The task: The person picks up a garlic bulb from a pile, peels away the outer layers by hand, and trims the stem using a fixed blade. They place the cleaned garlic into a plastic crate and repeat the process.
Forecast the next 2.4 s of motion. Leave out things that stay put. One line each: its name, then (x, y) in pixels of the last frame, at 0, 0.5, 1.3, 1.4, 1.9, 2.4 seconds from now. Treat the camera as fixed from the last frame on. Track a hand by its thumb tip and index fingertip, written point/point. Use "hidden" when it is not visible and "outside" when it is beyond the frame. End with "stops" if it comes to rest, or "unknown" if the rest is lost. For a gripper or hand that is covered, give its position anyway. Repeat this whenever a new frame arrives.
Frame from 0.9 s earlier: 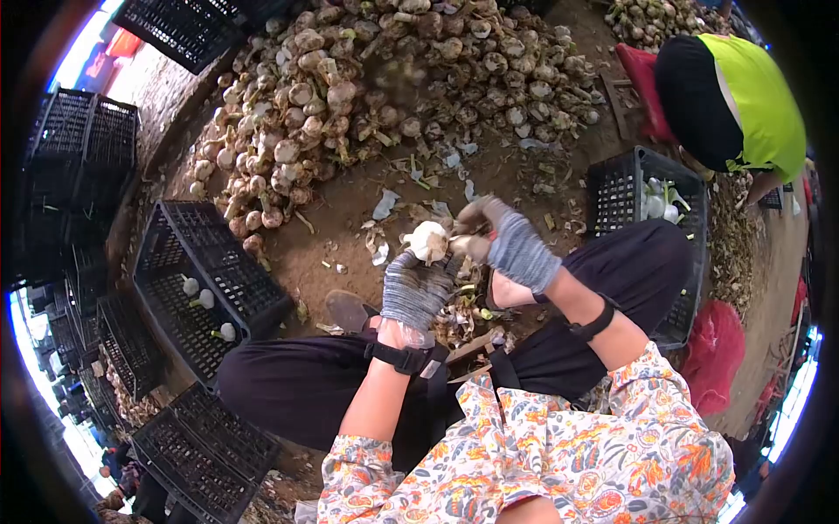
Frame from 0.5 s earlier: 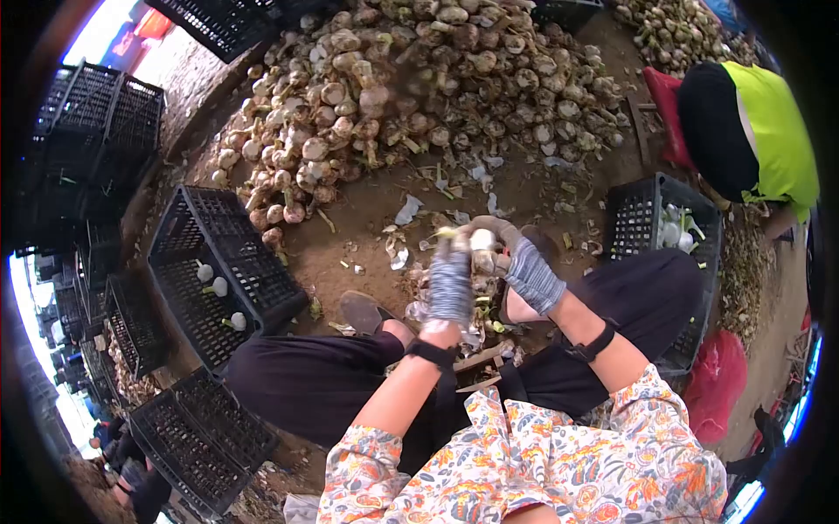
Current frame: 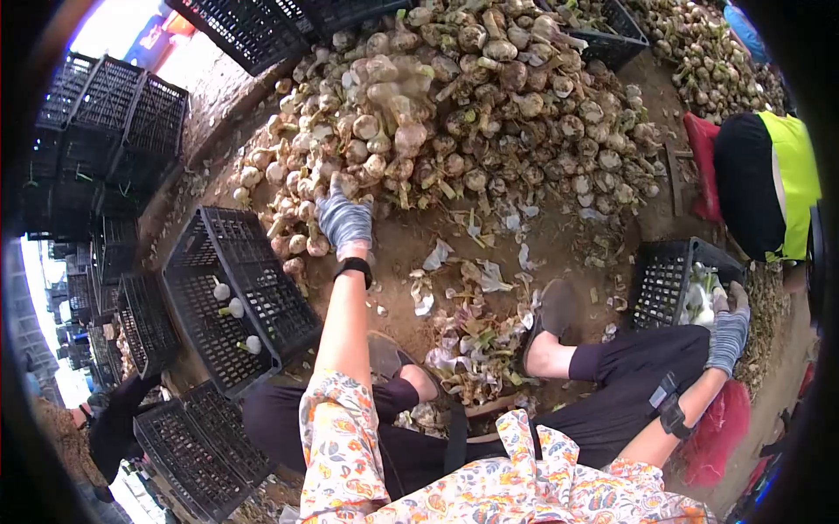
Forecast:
garlic bulb with thick green stem: (345, 186) (465, 253) (509, 334) (495, 338) (501, 351) (493, 349)
left hand: (368, 200)/(334, 178) (473, 276)/(444, 234) (495, 347)/(499, 306) (459, 316)/(492, 304) (511, 347)/(506, 325) (471, 359)/(472, 338)
right hand: (719, 294)/(729, 279) (548, 284)/(536, 270) (536, 338)/(529, 316) (526, 350)/(520, 328) (523, 348)/(515, 329) (544, 304)/(531, 306)

